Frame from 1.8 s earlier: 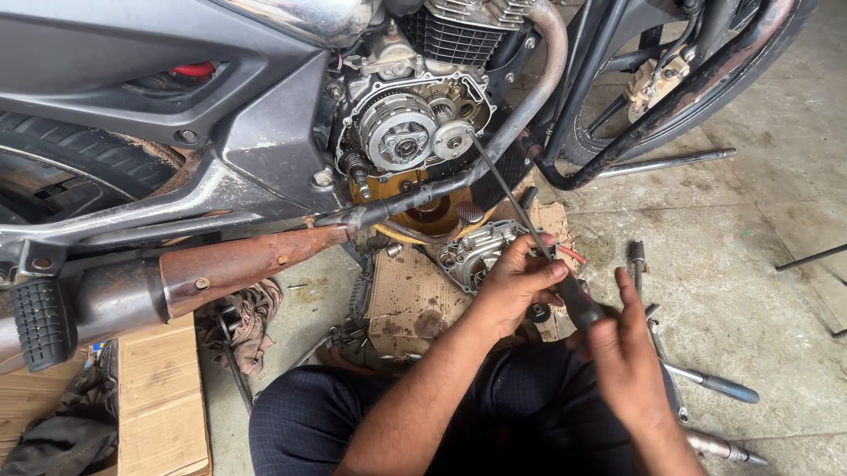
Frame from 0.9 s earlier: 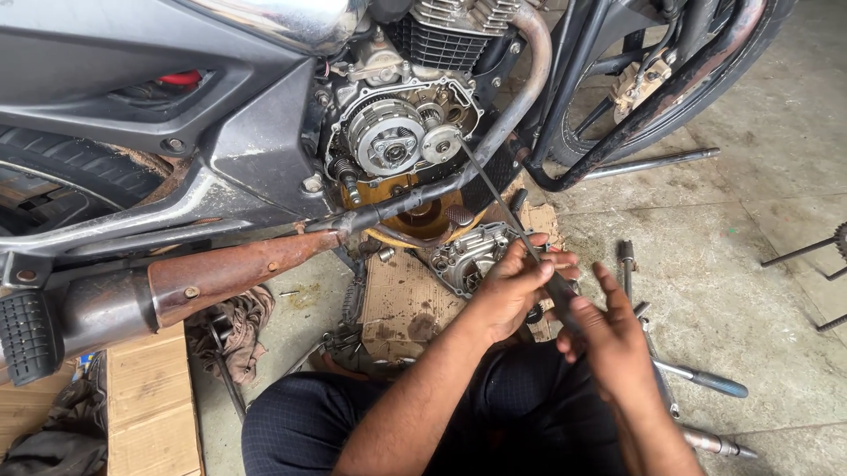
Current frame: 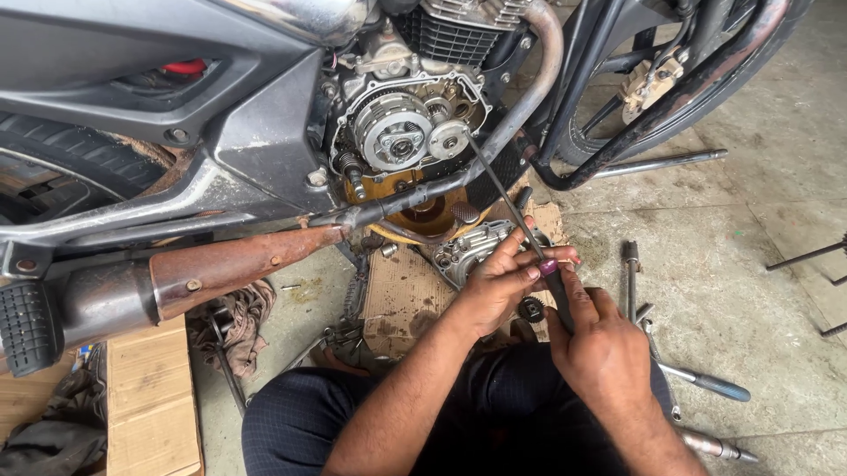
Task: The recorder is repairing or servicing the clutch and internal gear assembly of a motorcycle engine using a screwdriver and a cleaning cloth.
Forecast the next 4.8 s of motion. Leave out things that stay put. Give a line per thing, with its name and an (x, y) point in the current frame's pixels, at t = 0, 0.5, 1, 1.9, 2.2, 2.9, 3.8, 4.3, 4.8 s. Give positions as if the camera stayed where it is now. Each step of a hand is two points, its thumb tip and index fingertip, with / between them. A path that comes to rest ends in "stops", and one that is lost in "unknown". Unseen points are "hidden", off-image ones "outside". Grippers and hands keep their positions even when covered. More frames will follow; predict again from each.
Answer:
long screwdriver with black and purple handle: (536, 249) (539, 236) (439, 348) (397, 290) (398, 295) (379, 318) (388, 389) (385, 394) (410, 349)
dirty brown rag: (238, 324) (238, 324) (238, 324) (221, 338) (223, 330) (307, 360) (365, 371) (371, 370) (305, 364)
left hand: (533, 264)/(528, 214) (428, 257)/(419, 229) (366, 270)/(373, 266) (248, 298)/(225, 299) (243, 302)/(228, 295) (264, 375)/(267, 336) (357, 356)/(372, 347) (351, 372)/(364, 361) (205, 353)/(213, 340)
right hand: (545, 311)/(569, 267) (601, 270)/(562, 257) (455, 407)/(440, 377) (397, 320)/(415, 293) (401, 330)/(419, 298) (391, 329)/(383, 336) (405, 360)/(386, 342) (412, 398)/(408, 339) (442, 351)/(417, 343)

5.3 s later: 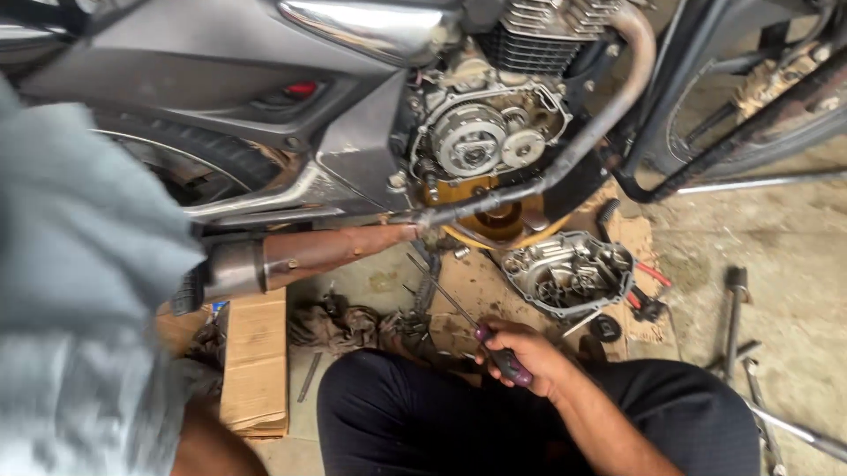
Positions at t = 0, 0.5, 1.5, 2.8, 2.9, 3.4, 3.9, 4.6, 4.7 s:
long screwdriver with black and purple handle: (468, 319) (462, 325) (458, 296) (592, 242) (587, 242) (595, 264) (573, 257) stops
light blue cloth: (86, 291) (476, 412) (482, 375) (632, 337) (618, 341) (598, 332) (545, 311) (543, 301) (538, 302)
left hand: (368, 295)/(368, 294) (456, 310)/(468, 303) (464, 363)/(466, 330) (475, 154)/(502, 161) (492, 136)/(532, 142) (507, 142)/(528, 132) (506, 141)/(526, 131) (505, 141)/(529, 126) (506, 143)/(532, 127)
right hand: (492, 340)/(479, 334) (476, 359)/(470, 335) (525, 337)/(509, 322) (621, 340)/(634, 323) (626, 355)/(637, 333) (653, 393)/(660, 392) (596, 355)/(626, 322) (588, 357)/(614, 315) (592, 357)/(621, 318)

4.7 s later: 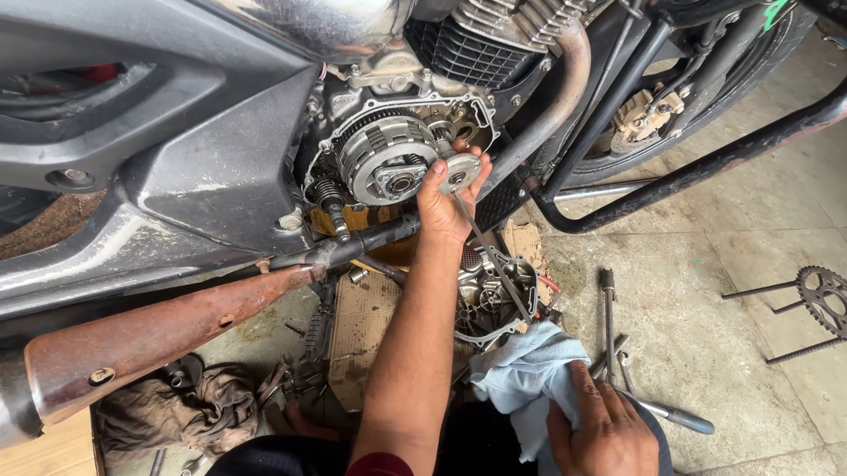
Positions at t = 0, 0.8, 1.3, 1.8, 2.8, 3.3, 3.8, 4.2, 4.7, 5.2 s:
long screwdriver with black and purple handle: (512, 294) (510, 292) (507, 291) (510, 288) (492, 290) (497, 290) (498, 289) (520, 281) (517, 286) (531, 281)
light blue cloth: (532, 381) (530, 384) (533, 399) (532, 397) (517, 389) (522, 393) (524, 404) (555, 370) (537, 382) (554, 361)
left hand: (441, 162)/(464, 142) (436, 159)/(456, 141) (437, 164)/(457, 143) (437, 161)/(462, 141) (445, 151)/(463, 143) (447, 151)/(467, 143) (443, 150)/(466, 144) (442, 154)/(465, 141) (445, 143)/(462, 133) (445, 139)/(463, 139)
right hand: (555, 407)/(581, 361) (543, 388)/(566, 353) (552, 392)/(560, 366) (545, 391)/(559, 358) (523, 399)/(543, 368) (527, 400)/(544, 365) (529, 398)/(543, 365) (571, 402)/(597, 354) (553, 391)/(571, 353) (572, 391)/(591, 347)

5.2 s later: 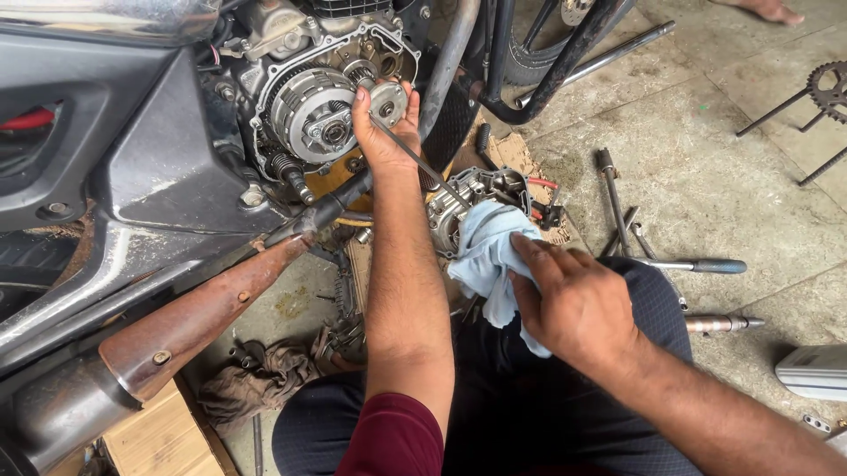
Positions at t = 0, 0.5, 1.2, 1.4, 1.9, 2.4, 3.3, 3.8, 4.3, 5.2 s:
long screwdriver with black and purple handle: (453, 193) (446, 193) (452, 198) (489, 189) (477, 187) (482, 184) (480, 181) (479, 173) (477, 166) (486, 183)
light blue cloth: (494, 258) (495, 281) (500, 295) (517, 289) (511, 272) (518, 267) (516, 251) (537, 277) (534, 270) (545, 289)
left hand: (359, 90)/(380, 85) (359, 97)/(376, 86) (361, 100)/(378, 91) (359, 99)/(377, 91) (355, 101)/(368, 93) (355, 99)/(374, 89) (356, 100)/(376, 89) (360, 103)/(377, 92) stops
right hand: (518, 280)/(524, 235) (514, 294)/(520, 239) (507, 291)/(514, 244) (536, 289)/(547, 244) (532, 278)/(543, 239) (535, 274)/(546, 234) (540, 271)/(545, 227) (557, 266)/(554, 230) (545, 262)/(560, 218) (585, 284)/(577, 250)

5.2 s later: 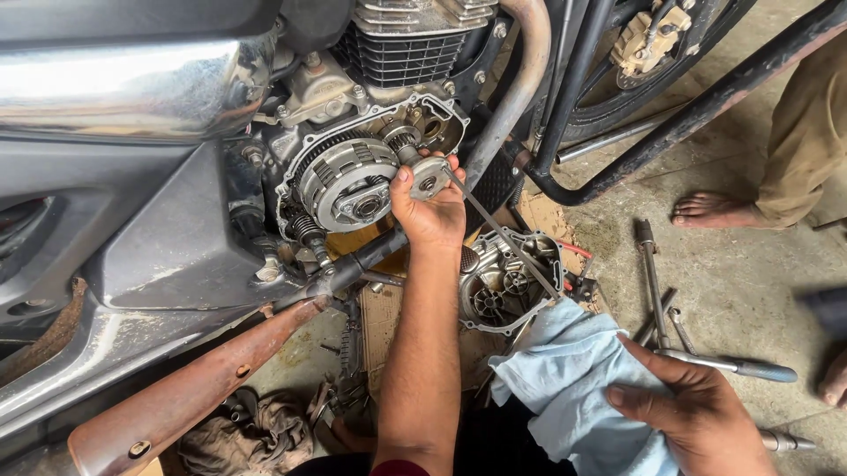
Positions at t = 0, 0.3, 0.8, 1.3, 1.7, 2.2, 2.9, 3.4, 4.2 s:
long screwdriver with black and purple handle: (535, 272) (533, 271) (523, 273) (355, 378) outside (380, 354) (344, 364) stops
light blue cloth: (582, 390) (579, 387) (571, 387) (473, 468) (449, 448) (600, 345) (503, 357) (384, 377) (406, 378)
small black gear: (549, 319) (549, 319) (549, 319) (549, 319) (549, 319) (549, 319) (549, 319) (549, 319) (561, 302)
left hand: (404, 170)/(422, 155) (404, 169)/(423, 155) (401, 172)/(422, 159) (324, 366)/(354, 367) outside (422, 341)/(418, 341) (466, 387)/(453, 314) (404, 384)/(372, 335) (411, 325)/(390, 296)
right hand: (632, 397)/(622, 350) (632, 402)/(618, 357) (602, 372)/(584, 338) outside/(489, 428) (515, 457)/(523, 391) (649, 321)/(638, 296) (537, 336)/(520, 317) (549, 286)/(551, 282) (565, 295)/(565, 277)

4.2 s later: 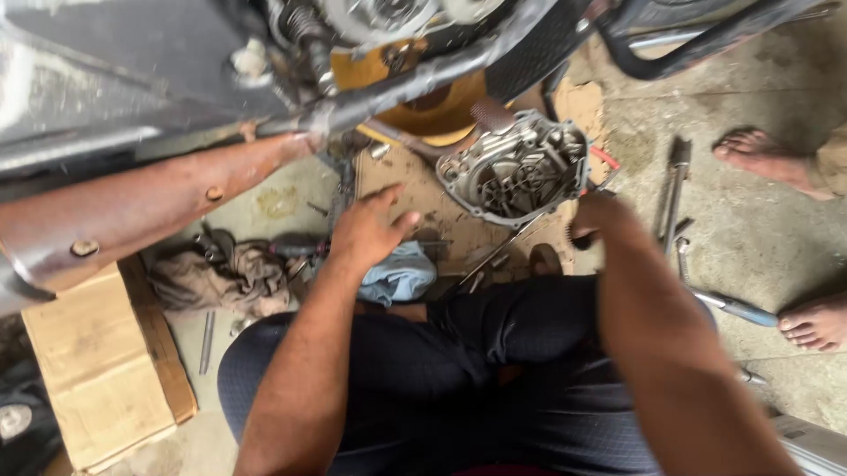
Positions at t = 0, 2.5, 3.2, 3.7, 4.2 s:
left hand: (417, 217)/(398, 183) (418, 187)/(405, 163) (418, 197)/(408, 174) (423, 203)/(415, 179) (419, 209)/(409, 190)
right hand: (585, 230)/(589, 213) outside (477, 32)/(480, 20) (473, 33)/(475, 12) (487, 44)/(488, 13)

